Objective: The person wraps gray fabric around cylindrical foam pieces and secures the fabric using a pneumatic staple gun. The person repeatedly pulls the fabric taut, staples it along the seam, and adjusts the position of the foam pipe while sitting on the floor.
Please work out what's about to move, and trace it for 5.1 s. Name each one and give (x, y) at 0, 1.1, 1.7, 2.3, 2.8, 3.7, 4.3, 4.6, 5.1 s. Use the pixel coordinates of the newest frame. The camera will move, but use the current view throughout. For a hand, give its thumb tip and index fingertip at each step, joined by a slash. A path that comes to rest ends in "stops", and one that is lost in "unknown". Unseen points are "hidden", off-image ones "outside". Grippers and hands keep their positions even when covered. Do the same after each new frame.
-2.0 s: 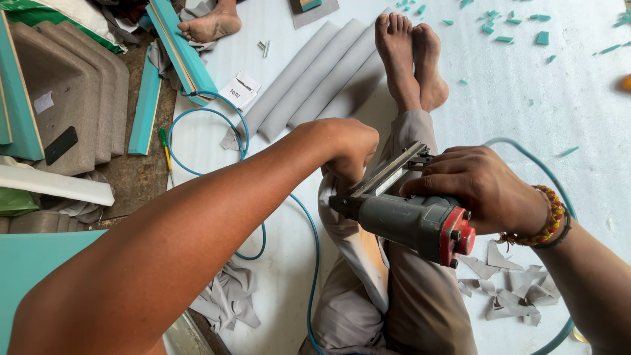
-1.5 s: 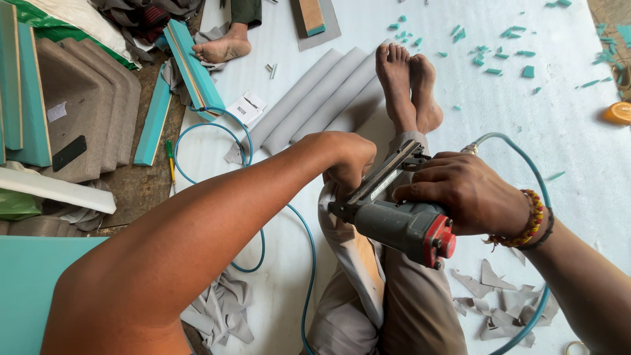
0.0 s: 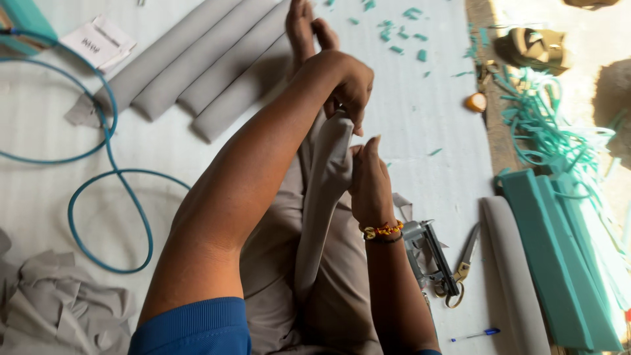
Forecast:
gray and red pneumatic staple gun: (426, 254) (426, 254) (426, 254) (426, 254) (426, 254) (449, 247) (463, 175) (373, 120) (360, 111)
left hand: (354, 132)/(346, 122) (343, 198)/(308, 137) (351, 207)/(312, 142) (339, 179)/(302, 125) (339, 160)/(333, 129) (330, 156)/(325, 118) (326, 152)/(321, 114) (326, 144)/(318, 112) (322, 148)/(323, 126)
right hand: (375, 137)/(343, 160) (340, 139)/(327, 146) (335, 136)/(328, 147) (331, 138)/(323, 148) (331, 131)/(319, 137) (417, 255)/(441, 248) (464, 198)/(468, 179) (393, 139)/(394, 128) (380, 132)/(382, 123)

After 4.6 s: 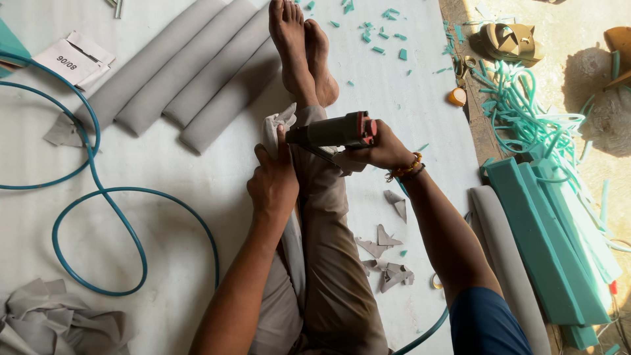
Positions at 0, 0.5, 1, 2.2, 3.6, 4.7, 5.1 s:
gray and red pneumatic staple gun: (333, 136) (321, 127) (352, 136) (403, 231) (404, 239) stops
gray fabric-wrapped foam strip with wooden backing: (288, 212) (288, 211) (287, 212) (325, 206) (301, 214) (302, 240) (303, 241)
left hand: (287, 160)/(278, 128) (284, 163)/(284, 140) (292, 153)/(262, 121) (332, 160)/(303, 117) (319, 127)/(309, 78) (309, 182)/(324, 173) (311, 183)/(324, 165)
right hand: (353, 154)/(354, 143) (341, 147)/(343, 138) (366, 156)/(370, 136) (381, 233)/(388, 224) (326, 169)/(324, 159) (358, 137)/(343, 142) (359, 132)/(343, 147)

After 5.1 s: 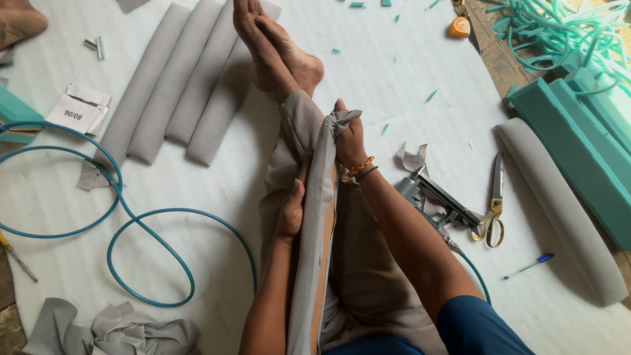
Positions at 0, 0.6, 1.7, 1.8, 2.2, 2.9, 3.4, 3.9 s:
gray fabric-wrapped foam strip with wooden backing: (315, 237) (315, 241) (328, 207) (331, 199) (330, 185) (327, 184) (316, 188) (329, 201)
left hand: (297, 180)/(311, 155) (302, 191)/(306, 163) (326, 176)/(327, 150) (327, 172)/(328, 147) (322, 167)/(324, 144) (315, 169)/(322, 144) (304, 163)/(310, 139) (314, 182)/(321, 157)
right hand: (341, 104)/(332, 126) (342, 115)/(341, 122) outside (580, 11)/outside (359, 153)/(359, 149) (343, 161)/(346, 157) (332, 158)/(329, 154) (343, 112)/(343, 108)

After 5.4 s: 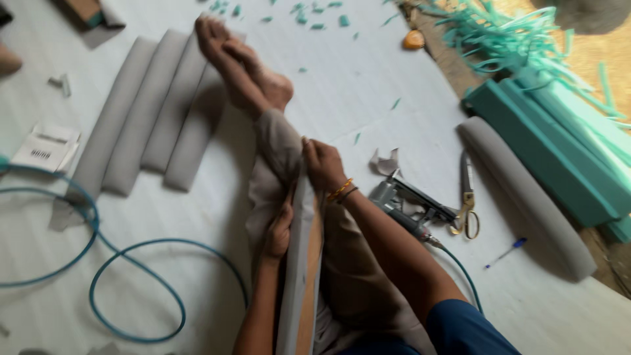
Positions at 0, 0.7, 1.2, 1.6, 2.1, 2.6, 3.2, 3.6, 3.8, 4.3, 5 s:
gray fabric-wrapped foam strip with wooden backing: (303, 261) (304, 267) (298, 269) (303, 274) (310, 288) (309, 289) (307, 284) (305, 283) (305, 284) (302, 291) (305, 290)
left hand: (288, 206)/(297, 185) (297, 222)/(295, 196) (311, 228)/(311, 194) (313, 229)/(298, 192) (314, 238)/(298, 196) (299, 206)/(300, 183) (320, 230)/(317, 201) (311, 207)/(300, 179) (312, 209)/(308, 179) (312, 228)/(313, 195) (310, 226)/(309, 197)
right hand: (306, 141)/(307, 155) (303, 154)/(305, 173) (308, 159)/(303, 171) (325, 191)/(320, 206) (322, 192)/(325, 202) (322, 196)/(325, 208) (320, 195)/(323, 208) (320, 197)/(324, 207) (320, 198)/(323, 209) (313, 199)/(315, 205) (397, 240)/(403, 224)

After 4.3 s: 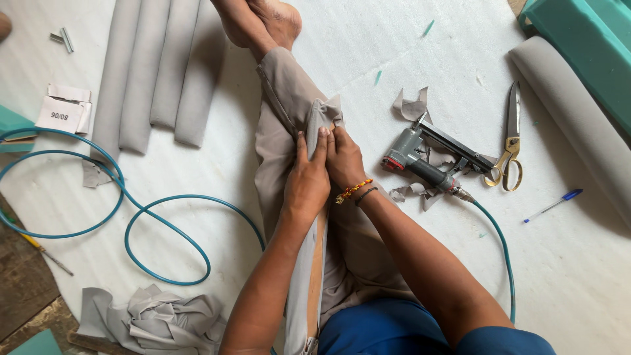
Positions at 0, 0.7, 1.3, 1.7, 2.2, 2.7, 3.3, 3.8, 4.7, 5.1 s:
gray and red pneumatic staple gun: (429, 158) (430, 151) (353, 140) (355, 138) (354, 155) (408, 124) (410, 143) stops
gray fabric-wrapped foam strip with wooden backing: (311, 227) (313, 228) (310, 225) (310, 227) (311, 228) (309, 230) (316, 207) (313, 212) (296, 210) (294, 215)
left hand: (322, 164)/(324, 127) (321, 161)/(320, 129) (316, 165)/(322, 138) (317, 166)/(323, 138) (318, 163)/(295, 128) (327, 165)/(298, 127) (330, 199)/(307, 146) (295, 167)/(292, 137) (277, 157)/(269, 135) (277, 153)/(270, 135)
right hand: (325, 130)/(329, 136) (421, 176)/(430, 159) (375, 164)/(372, 147) (380, 162)/(378, 147) (377, 180)/(374, 163) (408, 152)/(414, 132) (341, 145)/(334, 150) (327, 138)/(321, 151) (293, 137)/(298, 147) (288, 136)/(297, 144)

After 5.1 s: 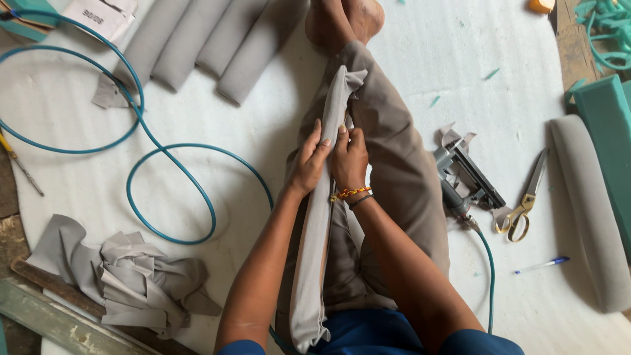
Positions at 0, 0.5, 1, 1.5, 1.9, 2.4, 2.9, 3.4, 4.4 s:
gray and red pneumatic staple gun: (461, 180) (461, 180) (461, 180) (461, 180) (461, 180) (461, 180) (461, 170) (396, 129) (372, 148)
gray fabric-wrapped foam strip with wooden backing: (319, 207) (322, 208) (327, 200) (324, 201) (325, 195) (332, 188) stops
left hand: (327, 142)/(320, 121) (319, 149)/(313, 126) (330, 151)/(319, 118) (322, 144)/(314, 116) (328, 145)/(324, 117) (330, 150)/(323, 116) (335, 155)/(329, 118) (335, 156)/(327, 122) (343, 167)/(323, 119)
right hand: (342, 130)/(343, 140) (342, 134)/(342, 144) (342, 132)/(342, 143) (339, 130)/(341, 138) (335, 127)/(337, 136) (393, 138)/(396, 134) (450, 195)/(464, 185) (409, 154)/(408, 146) (386, 175)/(396, 168)

